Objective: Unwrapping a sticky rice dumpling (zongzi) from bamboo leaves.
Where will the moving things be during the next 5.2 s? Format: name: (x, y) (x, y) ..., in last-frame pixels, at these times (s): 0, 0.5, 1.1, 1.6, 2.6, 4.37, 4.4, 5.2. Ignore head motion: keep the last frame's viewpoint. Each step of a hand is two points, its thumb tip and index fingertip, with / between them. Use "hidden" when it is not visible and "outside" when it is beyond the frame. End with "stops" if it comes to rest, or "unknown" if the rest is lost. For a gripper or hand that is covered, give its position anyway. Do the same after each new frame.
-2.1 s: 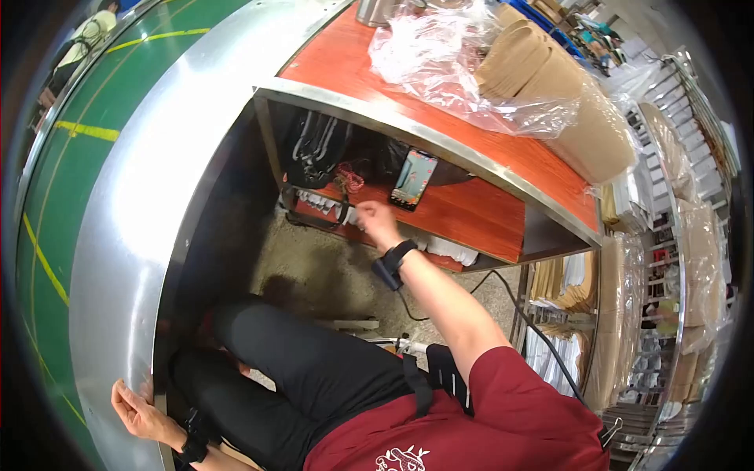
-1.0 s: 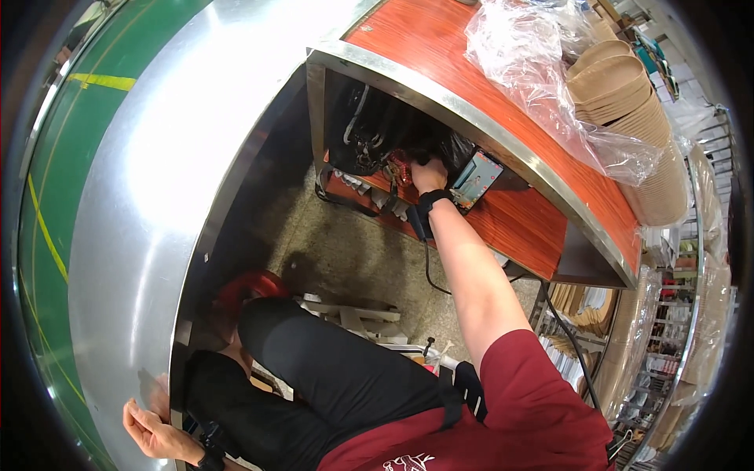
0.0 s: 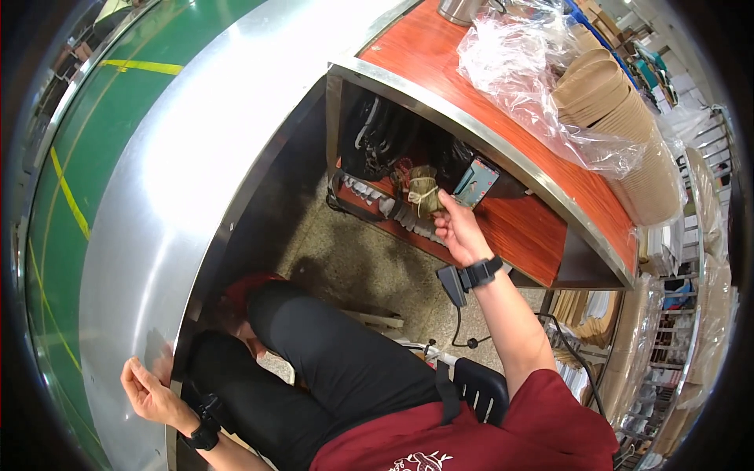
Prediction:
leaf-wrapped sticky rice dumpling with string: (423, 191) (407, 274) (398, 320) (381, 317) (389, 302) (342, 317) (343, 317) (405, 356)
left hand: (134, 364)/(134, 357) (375, 315)/(356, 270) (392, 339)/(380, 297) (386, 338)/(365, 303) (405, 317)/(376, 289) (311, 329)/(333, 303) (305, 329)/(331, 305) (392, 376)/(384, 330)
right hand: (444, 192)/(436, 201) (437, 268)/(440, 289) (422, 286)/(443, 314) (436, 284)/(434, 280) (440, 304)/(432, 292) (436, 297)/(434, 279) (424, 308)/(419, 292) (432, 319)/(428, 311)

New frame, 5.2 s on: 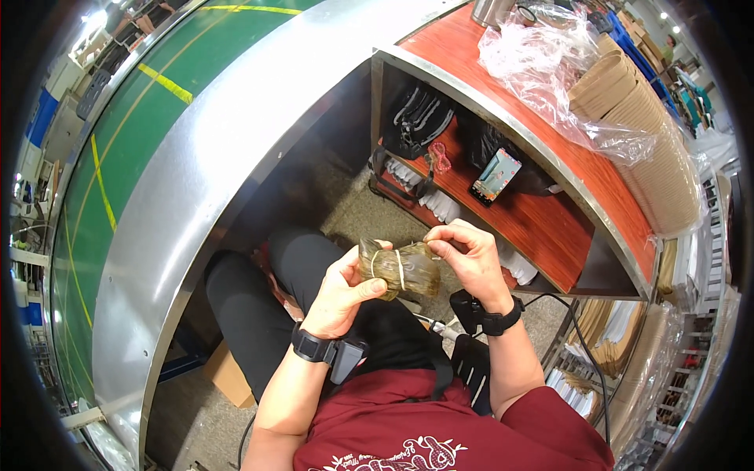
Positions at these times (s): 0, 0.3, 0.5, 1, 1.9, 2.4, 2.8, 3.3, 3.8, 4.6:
leaf-wrapped sticky rice dumpling with string: (399, 270) (402, 276) (401, 260) (378, 243) (389, 256) (413, 275) (360, 253) (367, 295) (365, 271) (368, 286)
left hand: (381, 281)/(386, 245) (405, 303)/(400, 259) (398, 288)/(390, 249) (381, 269)/(368, 241) (373, 289)/(389, 273) (387, 298)/(405, 283) (367, 271)/(347, 243) (358, 330)/(346, 271) (367, 300)/(355, 261) (374, 310)/(372, 276)
right hand: (434, 247)/(430, 239) (447, 247)/(447, 238) (452, 252)/(451, 242) (458, 253)/(456, 239) (415, 272)/(420, 268) (472, 245)/(479, 242) (502, 239)/(509, 236) (455, 244)/(458, 244) (431, 263)/(433, 250) (406, 294)/(409, 287)

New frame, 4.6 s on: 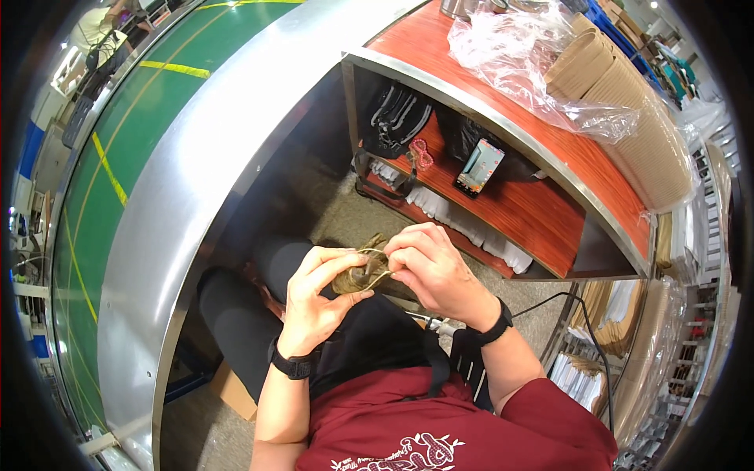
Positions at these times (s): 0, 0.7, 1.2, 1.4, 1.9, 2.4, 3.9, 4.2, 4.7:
leaf-wrapped sticky rice dumpling with string: (359, 271) (347, 259) (356, 269) (342, 280) (352, 253) (341, 243) (363, 250) (350, 263) (355, 270)
left hand: (367, 296)/(362, 260) (323, 272)/(325, 237) (306, 268)/(343, 239) (295, 268)/(324, 242) (316, 264)/(344, 239) (308, 259)/(336, 230) (361, 277)/(334, 249) (345, 277)/(334, 251) (318, 282)/(330, 250)
right hand: (399, 276)/(400, 268) (422, 275)/(424, 267) (457, 234)/(443, 228) (440, 221)/(431, 216) (463, 216)/(458, 212) (447, 217)/(440, 215) (400, 322)/(394, 313) (382, 347)/(371, 335) (421, 287)/(433, 236)

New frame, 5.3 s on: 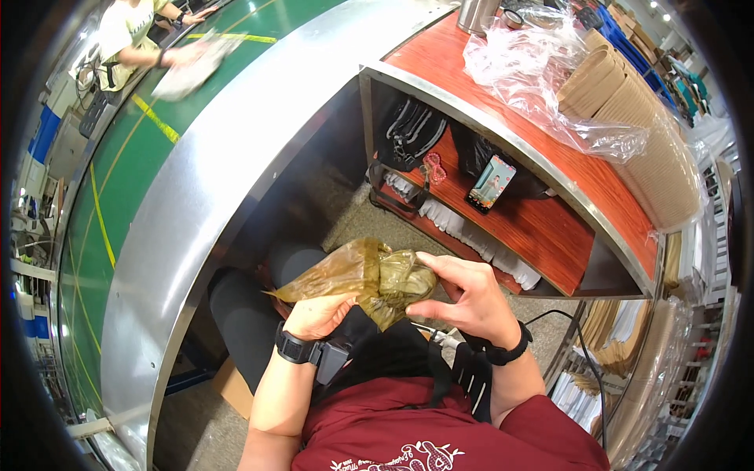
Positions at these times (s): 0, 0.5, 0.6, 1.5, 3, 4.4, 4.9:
leaf-wrapped sticky rice dumpling with string: (386, 280) (403, 259) (411, 252) (425, 232) (470, 200) (452, 214) (451, 218)
left hand: (353, 283)/(359, 255) (355, 257)/(368, 242) (357, 248)/(370, 237) (319, 223)/(322, 210) (448, 283)/(428, 247) (477, 301)/(490, 276) (440, 297)/(427, 223)
right hand: (413, 316)/(418, 257) (424, 285)/(424, 234) (431, 280)/(432, 227) (456, 255)/(452, 213) (504, 221)/(459, 215) (482, 226)/(450, 225) (478, 222)/(442, 225)

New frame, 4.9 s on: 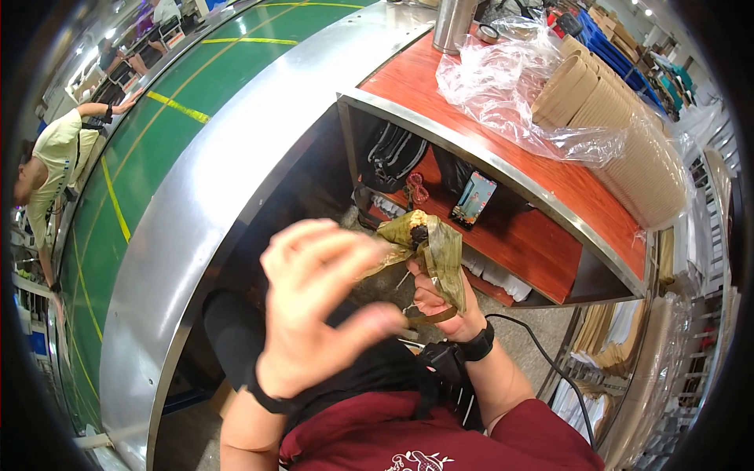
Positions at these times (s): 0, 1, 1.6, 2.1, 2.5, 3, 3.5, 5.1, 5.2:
leaf-wrapped sticky rice dumpling with string: (424, 241) (384, 325) (375, 329) (393, 308) (401, 307) (414, 256) (427, 256) (440, 252) (439, 251)
left hand: (403, 322)/(386, 257) (407, 305)/(431, 294) (413, 301)/(414, 288) (435, 245)/(427, 243) (423, 237)/(422, 250) (314, 275)/(309, 254) (318, 345)/(298, 302) (286, 314)/(276, 289) (306, 318)/(304, 300)
right hand: (451, 244)/(416, 248) (409, 266)/(388, 272) (416, 280)/(393, 279) (406, 288)/(391, 294) (404, 286)/(396, 297) (433, 260)/(405, 286) (448, 258)/(410, 275) (455, 266)/(418, 289) (450, 267)/(416, 292)

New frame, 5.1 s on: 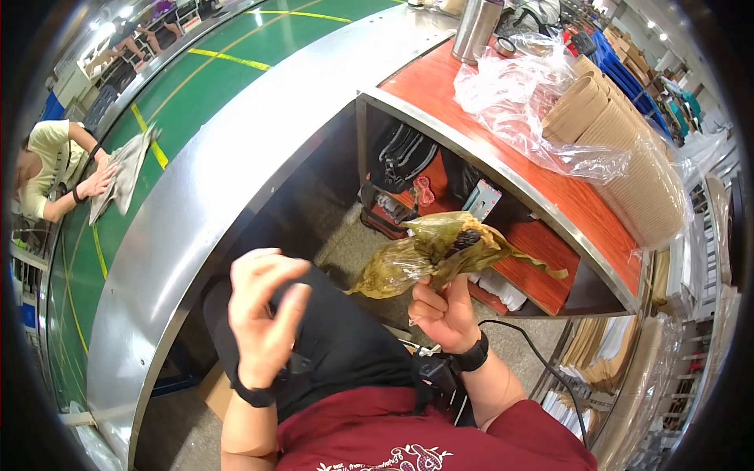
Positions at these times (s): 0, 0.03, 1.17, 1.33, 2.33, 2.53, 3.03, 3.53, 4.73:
leaf-wrapped sticky rice dumpling with string: (450, 245) (449, 244) (416, 258) (417, 259) (429, 248) (427, 247) (428, 249) (432, 244) (412, 260)
left hand: (300, 288)/(294, 263) (320, 294)/(321, 274) (380, 253)/(377, 255) (373, 254)/(373, 257) (392, 275)/(384, 267) (397, 274)/(389, 263) (383, 289)/(387, 278) (390, 303)/(383, 281) (381, 274)/(375, 265)
right hand: (463, 259)/(427, 278) (458, 260)/(424, 281) (435, 274)/(414, 277) (439, 270)/(410, 272) (442, 257)/(419, 278) (439, 260)/(408, 273) (437, 268)/(409, 279) (435, 264)/(408, 274) (420, 275)/(413, 286)

